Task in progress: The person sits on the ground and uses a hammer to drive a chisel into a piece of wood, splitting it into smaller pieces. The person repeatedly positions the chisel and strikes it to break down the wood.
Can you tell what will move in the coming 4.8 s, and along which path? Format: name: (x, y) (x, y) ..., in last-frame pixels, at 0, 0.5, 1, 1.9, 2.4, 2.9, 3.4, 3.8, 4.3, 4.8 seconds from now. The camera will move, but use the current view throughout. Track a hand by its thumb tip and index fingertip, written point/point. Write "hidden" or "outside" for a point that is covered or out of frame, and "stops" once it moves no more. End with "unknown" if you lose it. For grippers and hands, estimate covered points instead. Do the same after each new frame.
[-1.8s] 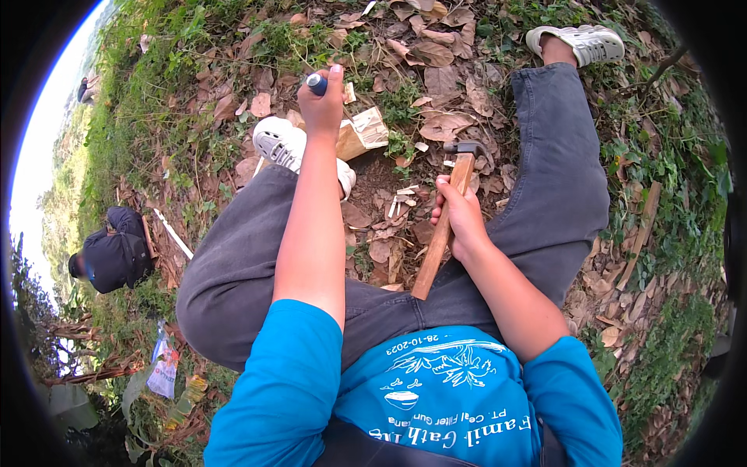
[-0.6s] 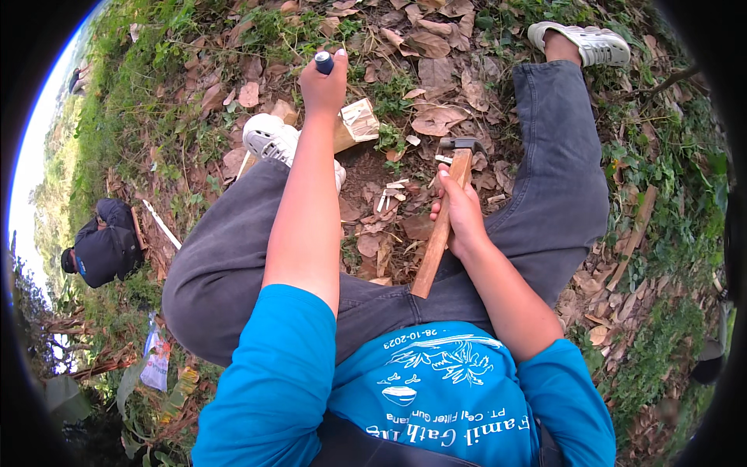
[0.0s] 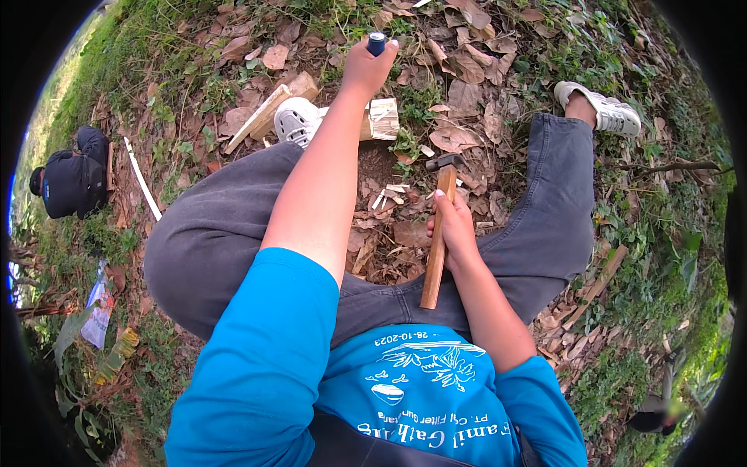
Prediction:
claw hammer with wooden handle: (440, 228) (460, 202) (447, 40) (413, 47) (389, 21) outside outside outside (490, 106) (461, 221)
chisel with blue handle: (375, 50) (378, 47) (388, 46) (372, 53) (360, 58) (359, 56) (357, 57) (358, 58) (349, 63) (338, 80)
left hand: (398, 43)/(387, 59) (396, 40)/(389, 58) (402, 39)/(398, 53) (387, 46)/(383, 61) (377, 50)/(374, 64) (374, 49)/(369, 65) (372, 49)/(369, 64) (375, 49)/(370, 64) (367, 50)/(356, 61) (351, 61)/(350, 76)
right hand: (437, 188)/(436, 198) (448, 170)/(450, 170) (417, 30)/(427, 19) (390, 44)/(398, 33) (370, 25)/(387, 23) outside outside (336, 16)/(359, 9) (465, 85)/(464, 80) (446, 206)/(442, 202)

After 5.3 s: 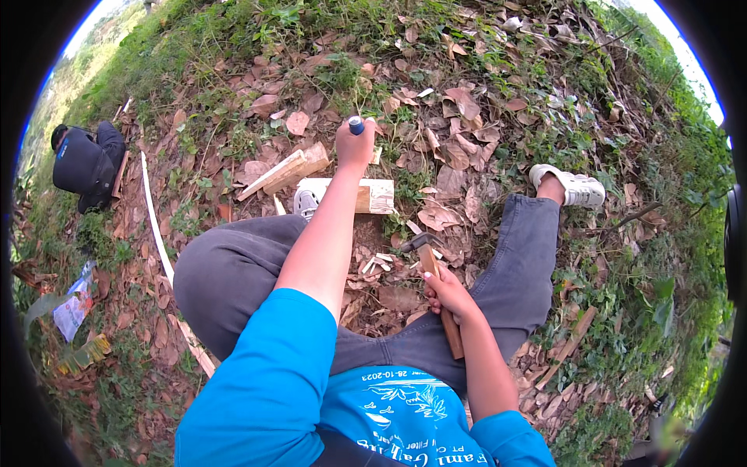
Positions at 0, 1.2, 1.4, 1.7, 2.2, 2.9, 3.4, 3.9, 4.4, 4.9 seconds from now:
claw hammer with wooden handle: (438, 290) (425, 289) (427, 290) (428, 291) (427, 290) (491, 161) (471, 86) (424, 56) (405, 116) (412, 133)
chisel with blue handle: (357, 131) (336, 163) (357, 137) (368, 134) (380, 139) (392, 142) (392, 144) (393, 143) (384, 142) (380, 143)
left hand: (369, 120)/(367, 134) (327, 132)/(330, 148) (372, 123)/(367, 139) (386, 123)/(380, 138) (396, 132)/(387, 143) (407, 136)/(400, 141) (402, 138)/(397, 140) (401, 139)/(396, 143) (397, 140)/(392, 146) (393, 137)/(387, 146)
right hand: (424, 273)/(423, 271) (410, 273)/(410, 272) (411, 274)/(411, 271) (413, 275)/(411, 271) (412, 274)/(411, 272) (485, 147)/(489, 130) (471, 67)/(475, 55) (432, 46)/(449, 31) (392, 115)/(406, 106) (401, 130)/(410, 125)

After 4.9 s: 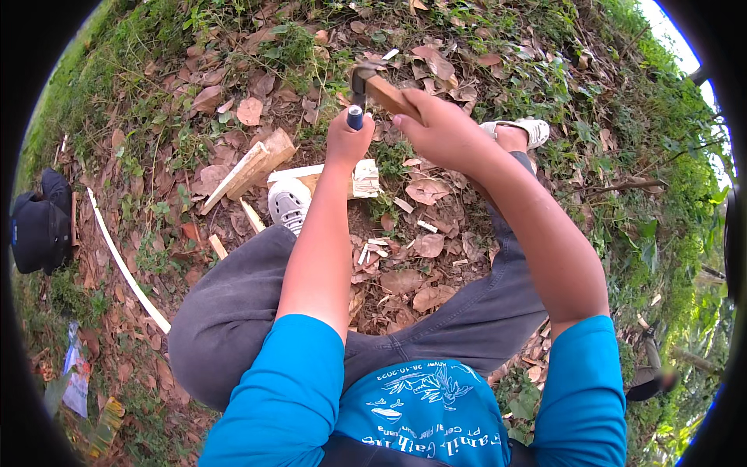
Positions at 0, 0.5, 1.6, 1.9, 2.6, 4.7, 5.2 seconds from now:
claw hammer with wooden handle: (418, 119) (464, 153) (478, 212) (445, 212) (426, 250) stops
chisel with blue handle: (355, 123) (351, 124) (437, 207) (407, 202) (441, 172) (432, 210) (422, 179)
pale notched wood block: (319, 181) (319, 181) (319, 181) (319, 181) (319, 181) (383, 206) (377, 193)
left hand: (369, 114)/(363, 124) (367, 119)/(359, 130) (439, 212)/(435, 191) (425, 204)/(413, 205) (428, 224)/(423, 169) (368, 229)/(380, 178) (376, 214)/(354, 164)
right hand: (397, 114)/(404, 105) (445, 137)/(446, 129) (455, 186)/(452, 187) (425, 205)/(428, 199) (437, 182)/(430, 182) (444, 219)/(451, 205) (432, 186)/(427, 171)

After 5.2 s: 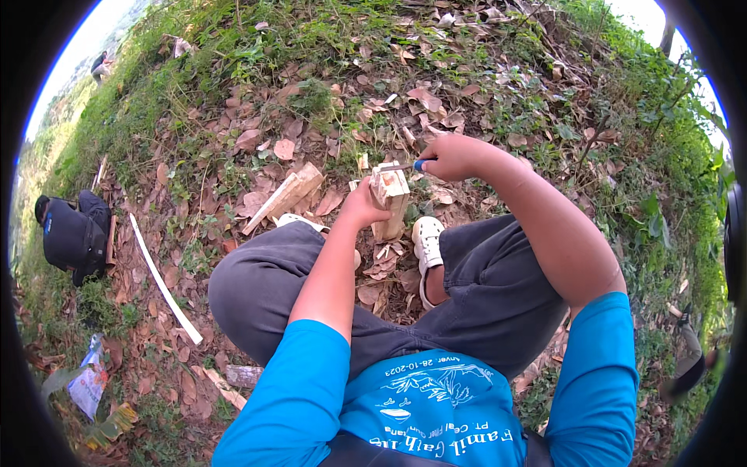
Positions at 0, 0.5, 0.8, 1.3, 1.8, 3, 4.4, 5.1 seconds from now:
chisel with blue handle: (417, 166) (353, 74) (372, 42) (372, 140) (342, 95) (392, 134) (386, 145) (334, 165)
pale notched wood block: (391, 201) (371, 185) (343, 174) (325, 227) (330, 204) stops
left hand: (391, 217)/(371, 180) (374, 197)/(343, 161) (354, 194)/(337, 151) (342, 199)/(319, 185) (345, 101)/(308, 78) (630, 341)/(623, 300) (399, 146)/(374, 116) (344, 168)/(339, 162)
right hand: (423, 167)/(421, 162) (371, 70)/(363, 75) (386, 41)/(378, 41) (362, 127)/(380, 123) (332, 104)/(339, 98) (389, 120)/(389, 118) (389, 152)/(382, 141) (450, 229)/(452, 234)

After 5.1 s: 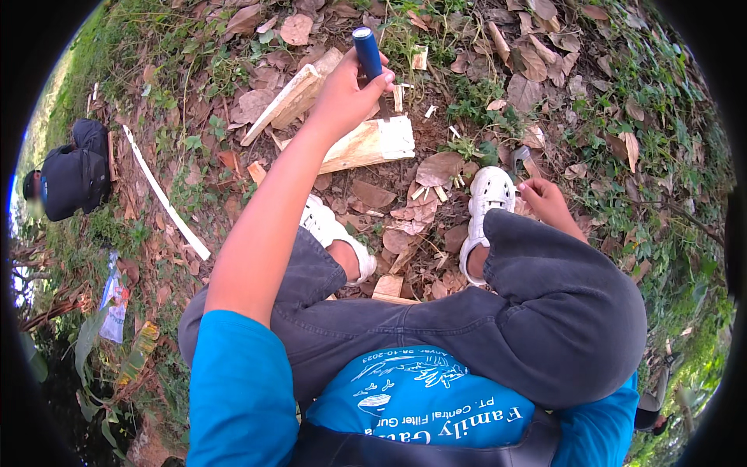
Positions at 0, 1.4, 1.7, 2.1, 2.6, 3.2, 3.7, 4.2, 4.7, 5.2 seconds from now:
claw hammer with wooden handle: (535, 175) (535, 175) (535, 175) (535, 175) (542, 186) (675, 209) hidden hidden (638, 282) (568, 291)
chisel with blue handle: (372, 68) (394, 95) (376, 100) (376, 110) (338, 121) (224, 48) hidden outside (388, 103) (392, 114)
left hand: (388, 76)/(380, 63) (407, 103)/(399, 91) (394, 103)/(383, 91) (391, 114)/(388, 100) (346, 112)/(340, 101) (119, 72)/(160, 29) unknown
right hand: (520, 187)/(519, 188) (526, 238)/(527, 237) (523, 238)/(524, 236) (515, 225)/(517, 223) (530, 189)/(543, 181) (616, 169)/(612, 171) (603, 444)/(619, 347) (615, 194)/(585, 140) (560, 168)/(540, 140) (509, 186)/(502, 160)

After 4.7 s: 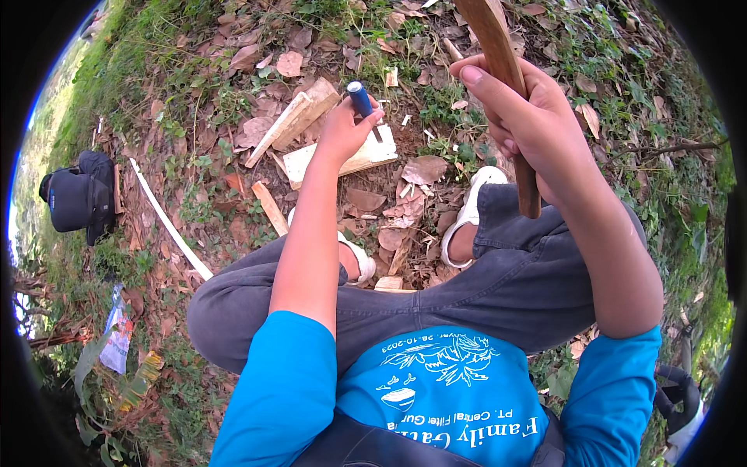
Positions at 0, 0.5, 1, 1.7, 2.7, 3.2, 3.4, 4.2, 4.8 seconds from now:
claw hammer with wooden handle: (505, 70) (470, 80) (458, 90) (454, 114) (458, 120) (474, 66) (446, 81) (469, 65) (478, 107)
chisel with blue handle: (366, 112) (372, 121) (373, 120) (383, 121) (376, 119) (379, 120) (381, 116) (371, 109) (348, 124)
left hand: (380, 115)/(372, 109) (385, 126)/(378, 119) (386, 126)/(379, 120) (393, 130)/(388, 122) (388, 126)/(382, 119) (391, 127)/(385, 118) (394, 125)/(387, 118) (376, 115)/(371, 106) (356, 119)/(341, 121)
right hand: (465, 75)/(458, 75) (440, 99)/(442, 102) (429, 110)/(430, 108) (437, 126)/(444, 127) (443, 121)/(443, 110) (461, 72)/(452, 52) (432, 105)/(432, 94) (464, 86)/(453, 84) (477, 128)/(473, 120)

